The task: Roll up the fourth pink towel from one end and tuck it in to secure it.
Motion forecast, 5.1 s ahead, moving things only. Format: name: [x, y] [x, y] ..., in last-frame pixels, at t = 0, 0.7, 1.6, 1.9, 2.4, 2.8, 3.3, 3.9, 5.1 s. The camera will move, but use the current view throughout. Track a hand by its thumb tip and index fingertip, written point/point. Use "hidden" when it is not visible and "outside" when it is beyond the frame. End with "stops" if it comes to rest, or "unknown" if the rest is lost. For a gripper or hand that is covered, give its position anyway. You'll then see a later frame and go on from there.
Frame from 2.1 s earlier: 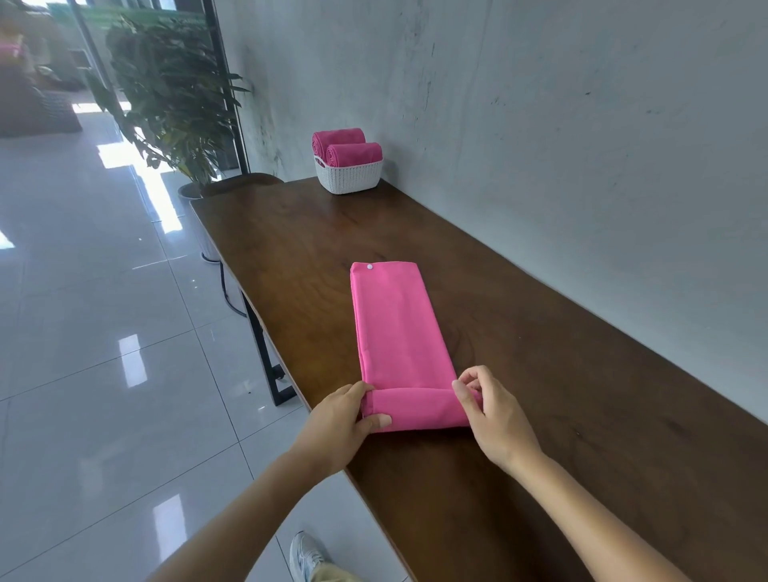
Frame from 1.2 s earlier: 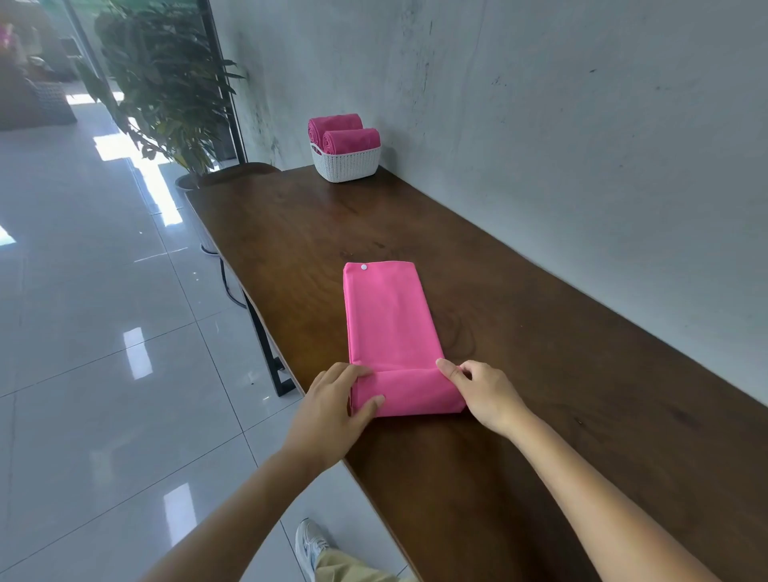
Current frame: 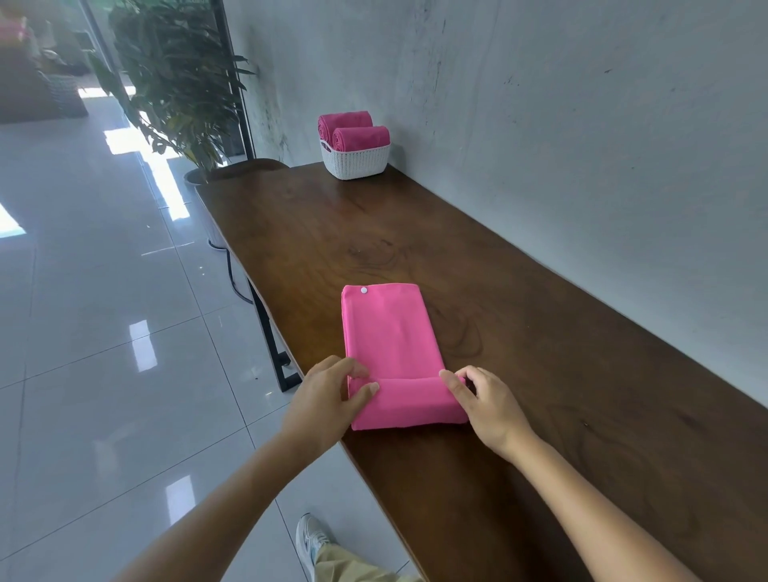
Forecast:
pink towel: [395, 360] [391, 367] [389, 364] [390, 376] [393, 394] [394, 382] [389, 391] [389, 384] [378, 405]
left hand: [377, 381]/[370, 371] [375, 387]/[361, 395] [385, 414]/[366, 369] [377, 405]/[364, 375] [373, 385]/[366, 388] [389, 417]/[373, 360] [372, 404]/[364, 364] [395, 397]/[397, 349] [422, 381]/[386, 331]
right hand: [447, 371]/[452, 392] [440, 388]/[441, 362] [433, 351]/[443, 355] [436, 374]/[436, 363] [439, 378]/[438, 385] [428, 346]/[440, 370] [421, 381]/[426, 353] [412, 350]/[413, 363] [425, 331]/[419, 378]

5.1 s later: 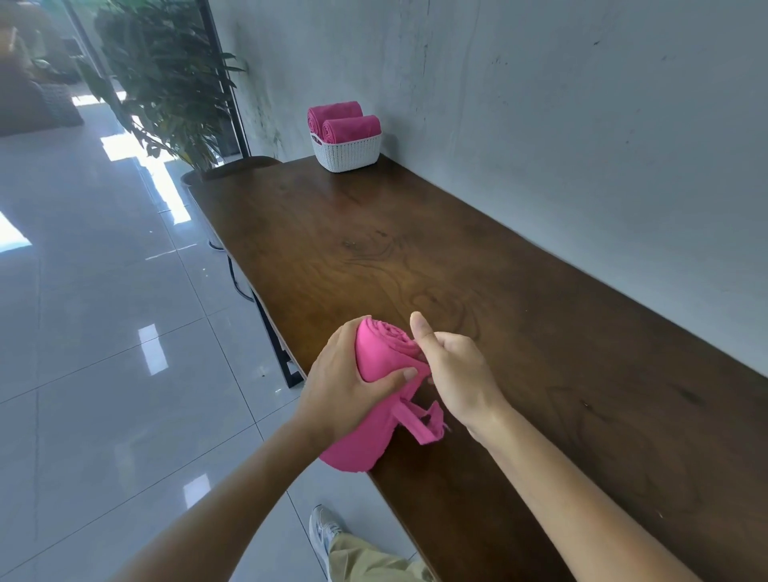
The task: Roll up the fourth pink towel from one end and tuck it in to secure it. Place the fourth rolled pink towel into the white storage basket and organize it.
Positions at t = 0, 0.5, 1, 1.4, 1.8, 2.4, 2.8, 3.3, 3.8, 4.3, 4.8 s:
pink towel: [372, 394] [350, 397] [341, 406] [344, 419] [339, 420] [335, 406] [319, 367] [278, 287] [267, 230] [262, 194] [262, 149]
left hand: [415, 368]/[379, 320] [376, 351]/[331, 305] [365, 354]/[326, 319] [371, 362]/[341, 335] [373, 370]/[342, 330] [379, 407]/[368, 317] [344, 381]/[329, 302] [288, 309]/[303, 269] [272, 249]/[278, 220] [266, 206]/[272, 184] [265, 159]/[265, 140]
right hand: [415, 317]/[414, 365] [396, 401]/[391, 408] [428, 356]/[406, 356] [427, 359]/[410, 344] [422, 357]/[402, 343] [356, 383]/[372, 333] [354, 327]/[366, 301] [294, 253]/[311, 244] [285, 228]/[290, 221] [305, 181]/[312, 190] [318, 207]/[352, 203]

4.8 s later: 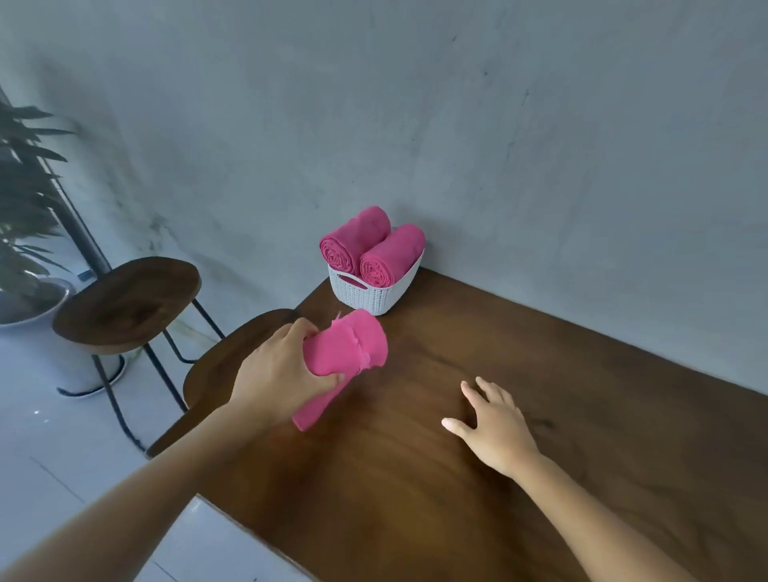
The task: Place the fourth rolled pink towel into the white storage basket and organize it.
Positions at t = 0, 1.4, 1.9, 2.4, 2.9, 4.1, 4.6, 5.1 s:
pink towel: [336, 360] [381, 222] [379, 227] [376, 237] [362, 304] [293, 492] [363, 565] outside
pink towel: [355, 236] [355, 236] [355, 236] [350, 240] [331, 300] [277, 441] [289, 459] [294, 455]
pink towel: [392, 254] [392, 254] [392, 254] [388, 281] [379, 357] hidden [339, 520] [339, 520]
white storage basket: [374, 283] [374, 283] [374, 283] [370, 298] [357, 370] [317, 505] [333, 499] [333, 499]
left hand: [351, 377]/[320, 332] [353, 205]/[332, 222] [342, 229]/[343, 248] [336, 241]/[342, 261] [312, 311]/[323, 320] [250, 473]/[270, 505] [266, 460]/[272, 438] [300, 465]/[286, 396]
right hand: [442, 415]/[465, 378] [442, 404]/[460, 373] [372, 287]/[403, 274] [360, 289]/[384, 281] [346, 373]/[377, 355] [213, 558]/[257, 480] [330, 565]/[392, 550] outside

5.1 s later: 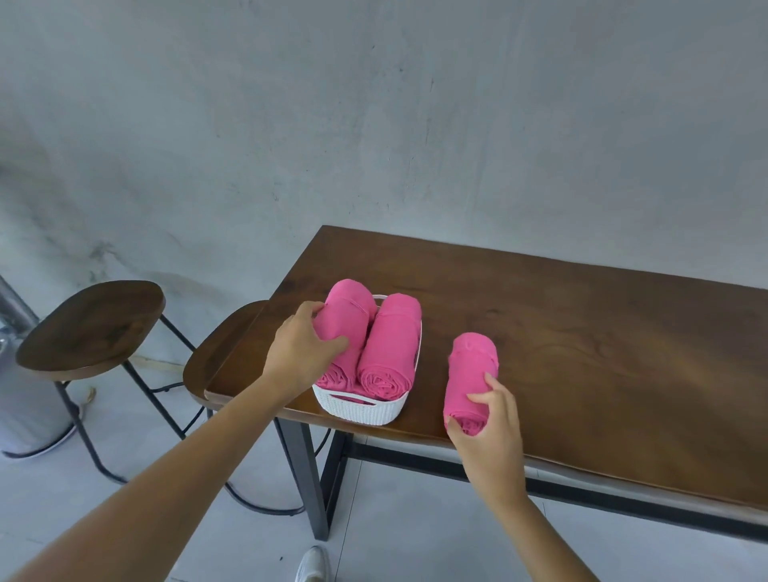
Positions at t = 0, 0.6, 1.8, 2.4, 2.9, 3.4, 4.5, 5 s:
pink towel: [472, 382] [429, 377] stops
pink towel: [341, 332] [289, 341] [273, 344] stops
pink towel: [391, 346] [391, 346] [437, 331] [472, 364] [448, 350] [392, 346] [387, 357] [382, 356]
pink towel: hidden [344, 352] [347, 346] [369, 352] [354, 326] [330, 326] [322, 335] [325, 336]
left hand: [347, 337]/[323, 301] [293, 341]/[269, 319] [370, 361]/[357, 330] [386, 370]/[379, 325] [365, 330]/[357, 286] [350, 333]/[348, 297] [337, 337]/[357, 322] [339, 361]/[357, 334]
right hand: [447, 420]/[467, 400] [409, 365]/[425, 342] [429, 342]/[466, 312] [464, 372]/[498, 344] [444, 365]/[476, 336] [386, 351]/[414, 327] [380, 342]/[389, 338] [359, 372]/[384, 343]

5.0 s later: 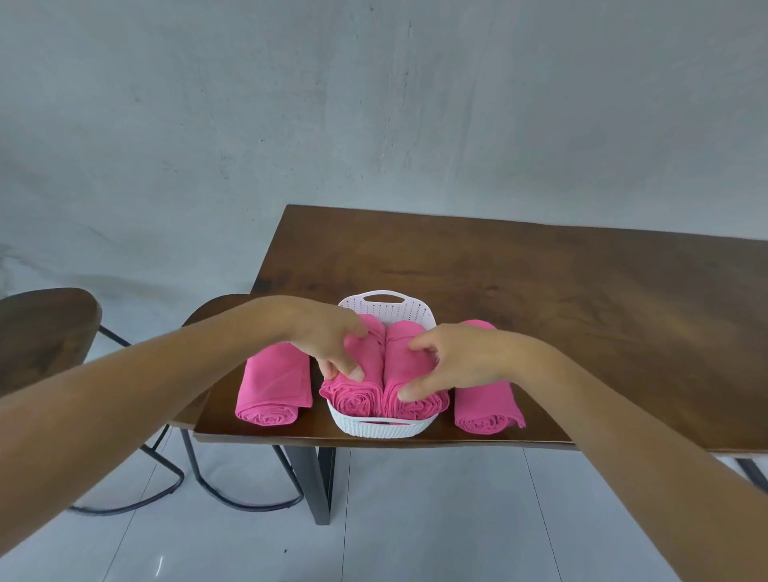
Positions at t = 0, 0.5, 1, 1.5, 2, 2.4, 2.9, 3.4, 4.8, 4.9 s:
pink towel: [485, 390] [485, 390] [485, 390] [485, 390] [485, 390] [475, 376] [482, 340] [413, 333] [403, 320] [388, 302]
pink towel: [275, 377] [275, 377] [275, 377] [275, 377] [275, 377] [280, 367] [280, 324] [334, 312] [364, 320] [351, 302]
pink towel: [356, 365] [358, 355] [353, 356] [357, 347] [350, 362] [350, 362] [350, 362] [350, 362] hidden hidden
white storage basket: [384, 378] [384, 378] [384, 378] [384, 378] [384, 378] [384, 378] [384, 378] [384, 378] [376, 371] [366, 355]
left hand: [364, 382]/[370, 341] [363, 405]/[363, 359] [358, 392]/[374, 335] [367, 389]/[377, 315] [328, 322]/[329, 297] [303, 340]/[272, 345] [313, 304]/[298, 308] [368, 282]/[324, 257] [374, 304]/[334, 269] [363, 289]/[327, 257]
right hand: [396, 397]/[407, 350] [407, 397]/[394, 354] [397, 389]/[400, 338] [414, 397]/[403, 322] [458, 341]/[467, 320] [436, 375]/[498, 334] [466, 324]/[492, 320] [413, 313]/[415, 313] [390, 313]/[419, 274] [379, 297]/[407, 261]

